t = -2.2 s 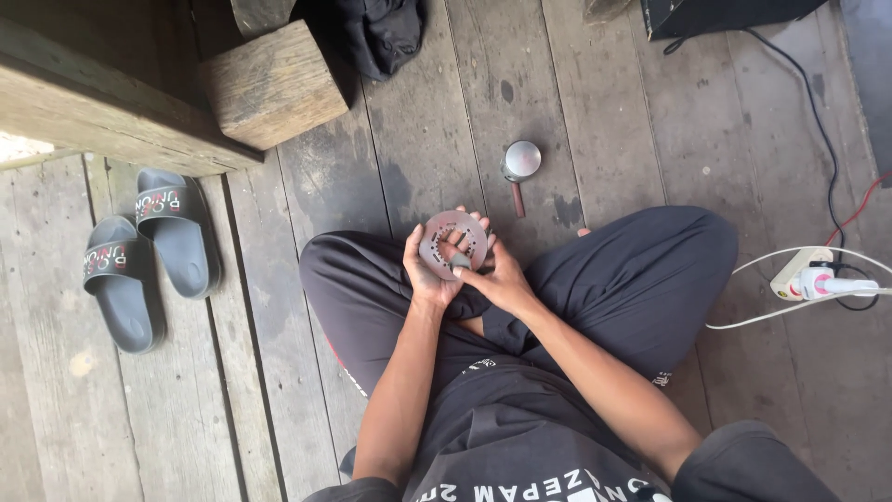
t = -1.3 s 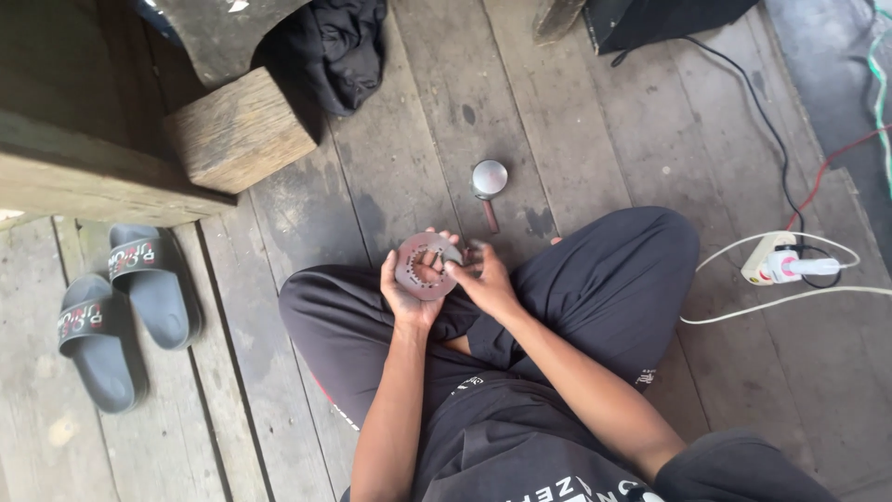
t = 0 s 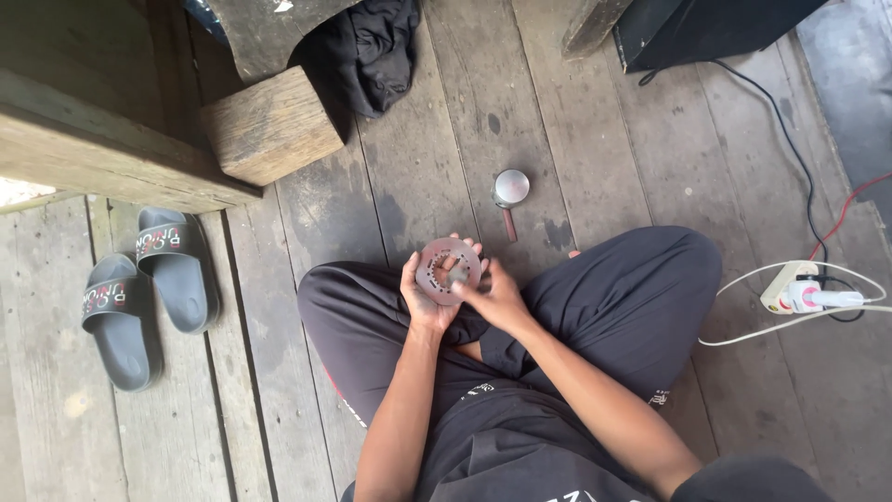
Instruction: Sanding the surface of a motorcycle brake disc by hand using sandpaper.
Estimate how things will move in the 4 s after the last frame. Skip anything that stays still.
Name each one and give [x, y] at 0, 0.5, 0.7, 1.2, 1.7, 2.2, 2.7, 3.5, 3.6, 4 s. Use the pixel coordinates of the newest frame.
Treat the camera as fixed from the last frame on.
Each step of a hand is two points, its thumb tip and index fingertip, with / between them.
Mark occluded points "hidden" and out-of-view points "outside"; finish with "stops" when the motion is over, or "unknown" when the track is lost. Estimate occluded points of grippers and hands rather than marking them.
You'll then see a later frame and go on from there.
small gray piece of sandpaper: [459, 276] [447, 293] [449, 284] [460, 271] [462, 261] [464, 262] [454, 275] [454, 279] [460, 266] [447, 297]
right hand: [451, 287]/[476, 267] [441, 306]/[470, 270] [447, 294]/[472, 268] [459, 281]/[483, 267] [459, 271]/[475, 265] [458, 273]/[478, 261] [449, 286]/[477, 268] [450, 289]/[474, 267] [453, 276]/[477, 256] [437, 305]/[474, 269]

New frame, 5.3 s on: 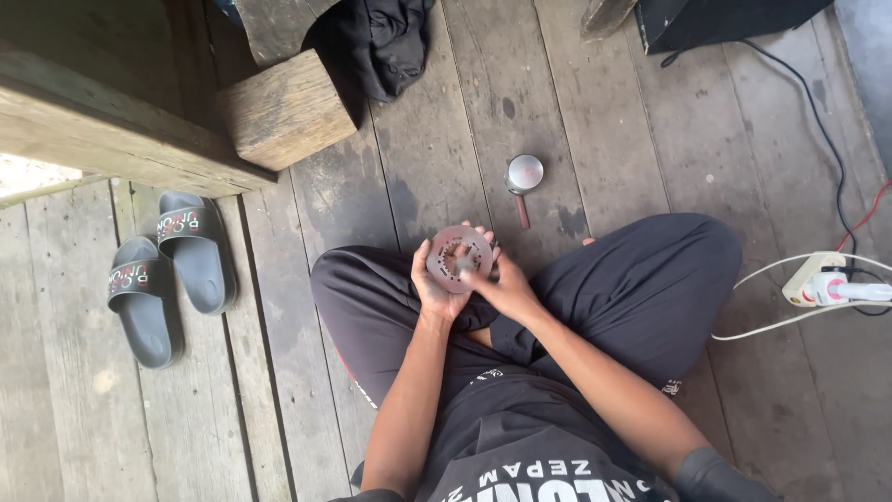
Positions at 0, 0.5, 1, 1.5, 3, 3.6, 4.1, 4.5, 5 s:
small gray piece of sandpaper: [466, 265] [470, 248] [468, 258] [467, 256] [472, 250] [476, 247] [468, 260] [474, 253] [482, 248]
right hand: [457, 273]/[479, 255] [466, 259]/[486, 250] [461, 268]/[482, 255] [463, 268]/[485, 254] [469, 260]/[491, 244] [469, 253]/[487, 244] [464, 271]/[487, 256] [472, 267]/[492, 253] [480, 257]/[494, 245]

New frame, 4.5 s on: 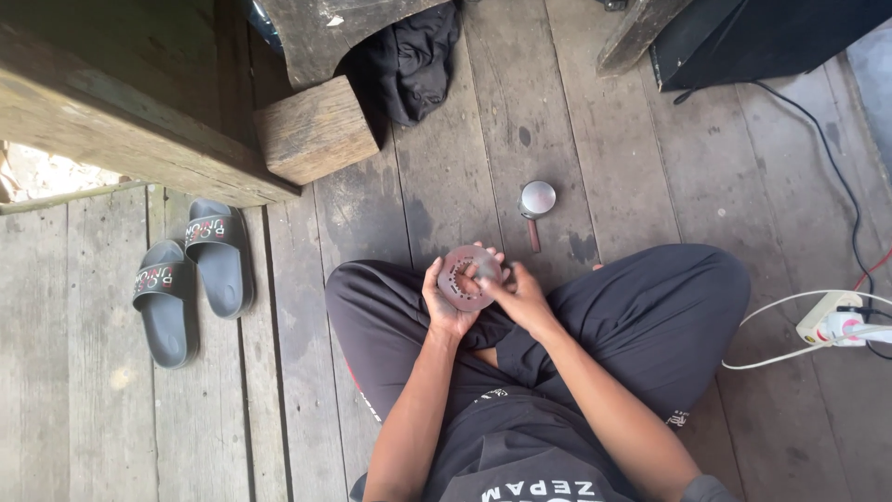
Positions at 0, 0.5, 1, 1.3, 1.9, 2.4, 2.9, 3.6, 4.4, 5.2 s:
small gray piece of sandpaper: [485, 269] [493, 265] [481, 278] [494, 267] [496, 272] [509, 272] [511, 269] [506, 273] [503, 282] [507, 275]
right hand: [482, 282]/[503, 270] [490, 273]/[505, 263] [482, 288]/[499, 274] [492, 275]/[507, 263] [494, 280]/[512, 264] [504, 277]/[523, 256] [511, 277]/[523, 264] [498, 291]/[527, 256] [497, 288]/[514, 272] [501, 286]/[510, 274]

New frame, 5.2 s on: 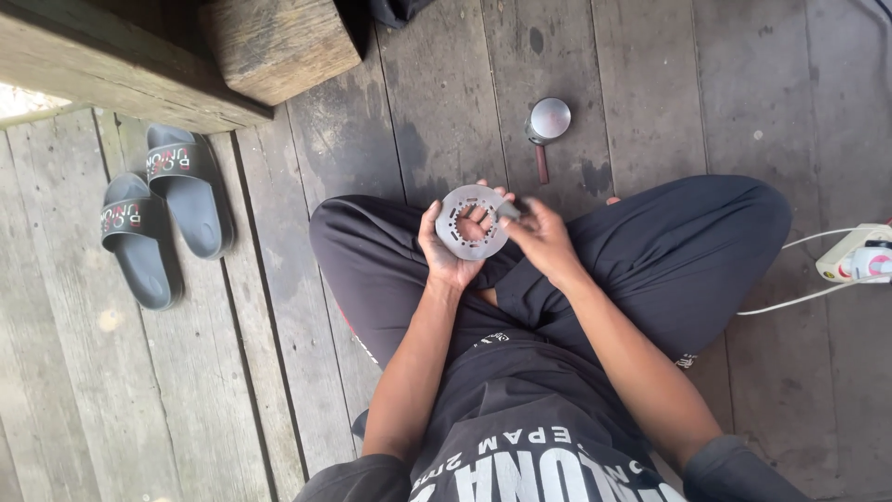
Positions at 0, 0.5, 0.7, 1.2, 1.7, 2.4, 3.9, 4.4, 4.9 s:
round metal brake disc: [474, 222] [477, 217] [480, 217] [492, 209] [496, 206] [494, 207] [470, 225] stops
small gray piece of sandpaper: [509, 211] [495, 224] [499, 223] [513, 216] [516, 212] [513, 214] [491, 213] [489, 216] [483, 227]
left hand: [432, 199]/[477, 182] [441, 191]/[487, 175] [443, 200]/[466, 194] [288, 179]/[298, 129] [265, 169]/[273, 110] [219, 179]/[236, 86] [424, 200]/[469, 174] [423, 198]/[474, 174] [423, 193]/[478, 173]
right hand: [501, 224]/[511, 209] [487, 237]/[495, 234] [492, 231]/[498, 234] [503, 225]/[506, 221] [504, 223]/[508, 220] [501, 223]/[506, 223] [486, 227]/[501, 215] [482, 231]/[510, 210] [479, 243]/[503, 213]

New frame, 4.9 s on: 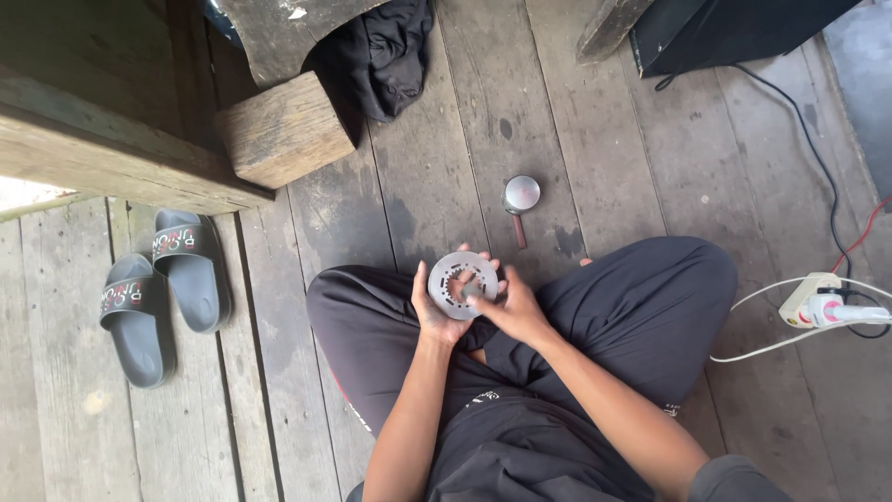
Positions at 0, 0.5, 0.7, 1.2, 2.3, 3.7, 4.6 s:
small gray piece of sandpaper: [472, 290] [471, 288] [465, 295] [469, 286] [456, 303] [474, 274] [469, 282]
right hand: [470, 304]/[490, 277] [468, 301]/[489, 275] [465, 305]/[482, 272] [470, 297]/[490, 267] [455, 314]/[472, 285] [470, 286]/[493, 262] [468, 295]/[493, 258]

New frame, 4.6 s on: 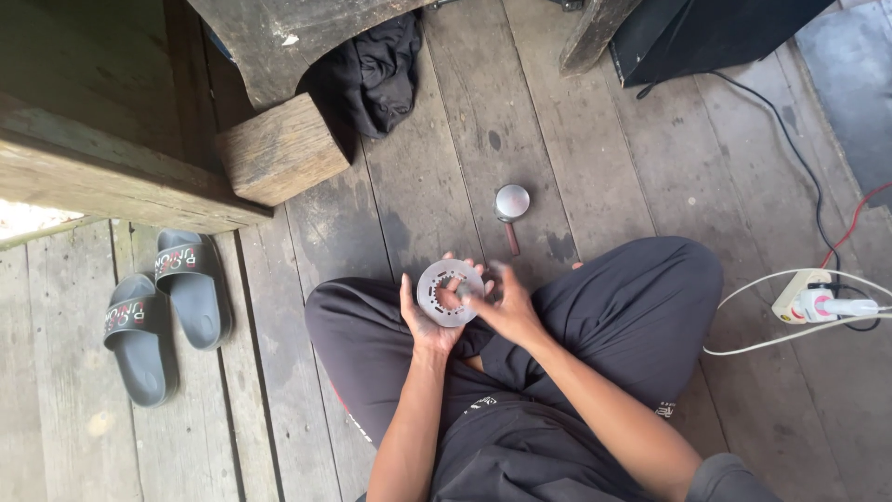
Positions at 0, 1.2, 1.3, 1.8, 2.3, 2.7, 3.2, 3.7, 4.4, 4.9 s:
small gray piece of sandpaper: [466, 290] [461, 311] [469, 290] [472, 290] [473, 287] [472, 284] [459, 314] [465, 292] [456, 312] [462, 295]
right hand: [465, 303]/[489, 266] [458, 321]/[477, 282] [467, 302]/[492, 260] [466, 306]/[481, 273] [473, 298]/[480, 279] [468, 295]/[485, 275] [458, 321]/[475, 292] [462, 300]/[489, 262] [453, 320]/[473, 283] [464, 305]/[484, 271]

